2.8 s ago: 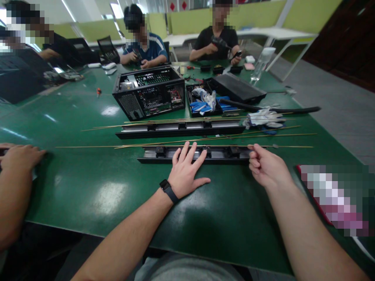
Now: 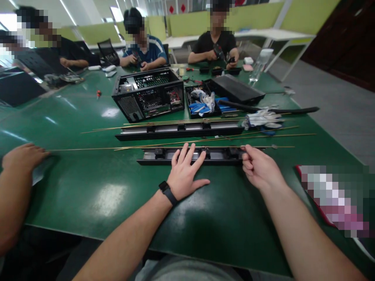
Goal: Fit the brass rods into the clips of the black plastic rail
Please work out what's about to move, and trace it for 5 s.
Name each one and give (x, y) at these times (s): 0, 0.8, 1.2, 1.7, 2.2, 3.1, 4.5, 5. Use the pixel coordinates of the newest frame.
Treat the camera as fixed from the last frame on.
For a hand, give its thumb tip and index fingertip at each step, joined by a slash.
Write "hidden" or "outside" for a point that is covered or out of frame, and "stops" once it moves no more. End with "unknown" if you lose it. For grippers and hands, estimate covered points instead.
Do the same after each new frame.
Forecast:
long thin brass rod: (171, 148) (190, 147) (196, 146) (210, 147) (217, 147) (223, 147) stops
right hand: (241, 142)/(244, 147) (261, 144)/(260, 146) (261, 144)/(260, 145) (260, 144)/(260, 146) (257, 141)/(257, 146) (255, 146)/(254, 146) stops

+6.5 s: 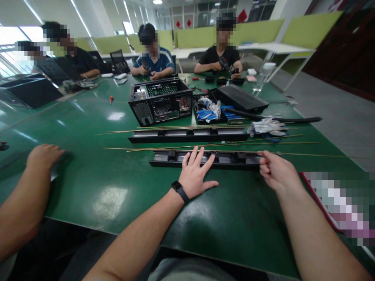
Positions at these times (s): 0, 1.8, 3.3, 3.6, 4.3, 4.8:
long thin brass rod: (227, 151) (227, 151) hidden (220, 153) (213, 153) (209, 153)

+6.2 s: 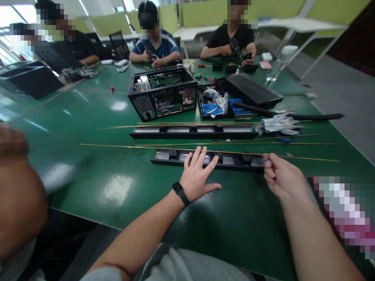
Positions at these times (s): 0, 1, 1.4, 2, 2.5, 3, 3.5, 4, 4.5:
long thin brass rod: (205, 151) (201, 149) (204, 148) (202, 149) (196, 148) (194, 149) (187, 149) (183, 148) (184, 148)
right hand: (263, 150)/(264, 156) (261, 152)/(263, 155) (262, 153)/(264, 156) (265, 153)/(262, 155) (264, 151)/(263, 155) (260, 150)/(261, 155) (261, 150)/(263, 154) (255, 149)/(259, 155) (259, 152)/(259, 155)

